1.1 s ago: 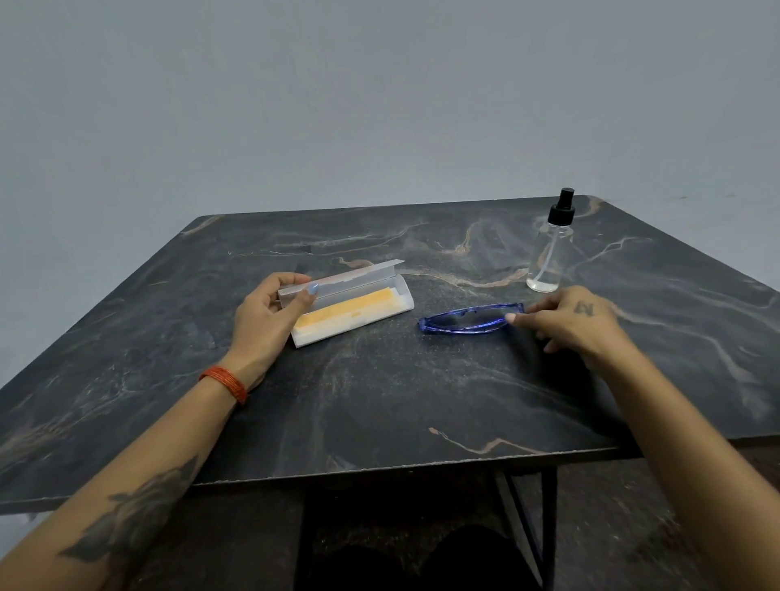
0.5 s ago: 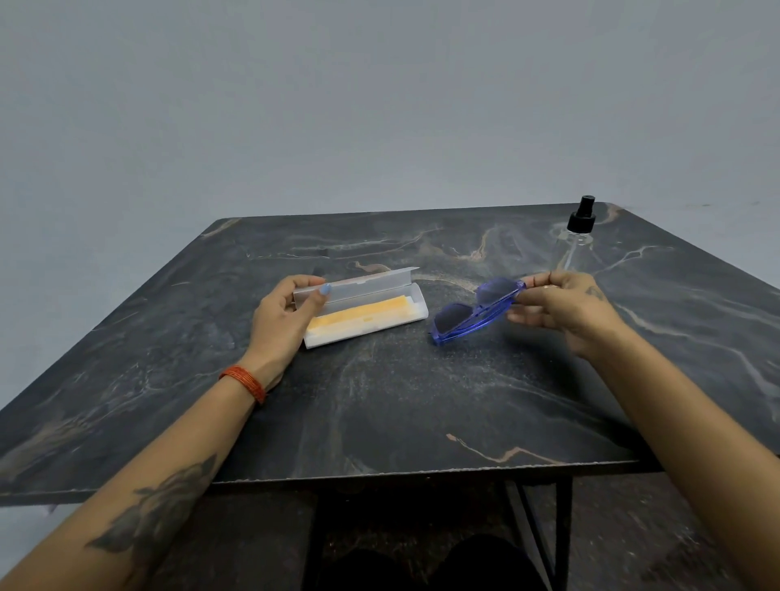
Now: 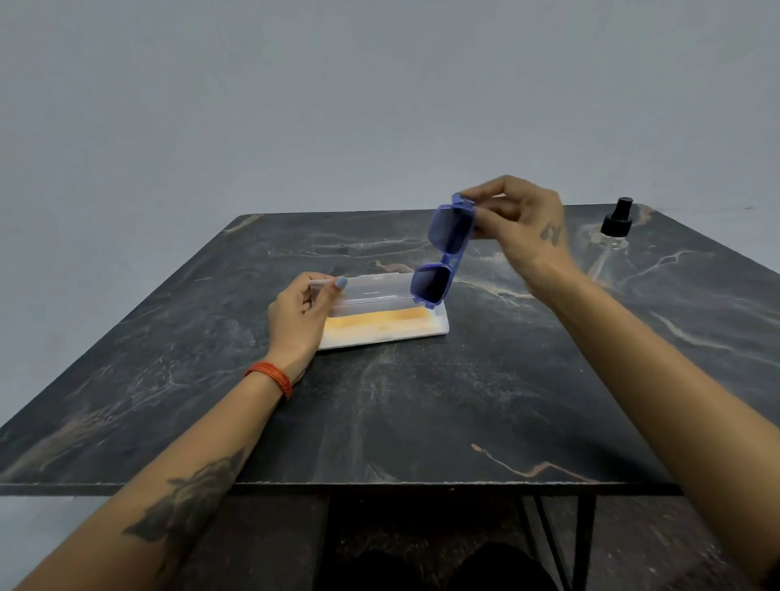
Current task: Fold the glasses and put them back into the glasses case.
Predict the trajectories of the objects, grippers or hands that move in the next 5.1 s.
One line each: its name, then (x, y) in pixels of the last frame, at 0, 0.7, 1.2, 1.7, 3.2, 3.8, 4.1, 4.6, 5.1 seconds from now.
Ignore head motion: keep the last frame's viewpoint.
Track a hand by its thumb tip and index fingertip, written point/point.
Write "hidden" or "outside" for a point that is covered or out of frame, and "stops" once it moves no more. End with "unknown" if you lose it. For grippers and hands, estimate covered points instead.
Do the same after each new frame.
blue sunglasses: (444, 251) (392, 304) (376, 318) (388, 312) (388, 312) hidden hidden hidden hidden
translucent white glasses case: (383, 313) (381, 325) (379, 331) (384, 316) (386, 317) (389, 323) (389, 324) (390, 322) (441, 319)
left hand: (341, 275)/(340, 283) (332, 274)/(339, 283) (332, 270)/(339, 285) (337, 272)/(339, 285) (347, 292)/(354, 287) (363, 322)/(370, 304) (366, 325)/(372, 303) (381, 345)/(381, 307) (430, 340)/(427, 296)
right hand: (464, 211)/(463, 201) (355, 269)/(331, 274) (342, 288)/(329, 302) (410, 269)/(382, 263) (413, 303)/(416, 254) (425, 302)/(421, 281) (425, 306)/(421, 286) (411, 337)/(409, 290) (464, 333)/(462, 290)

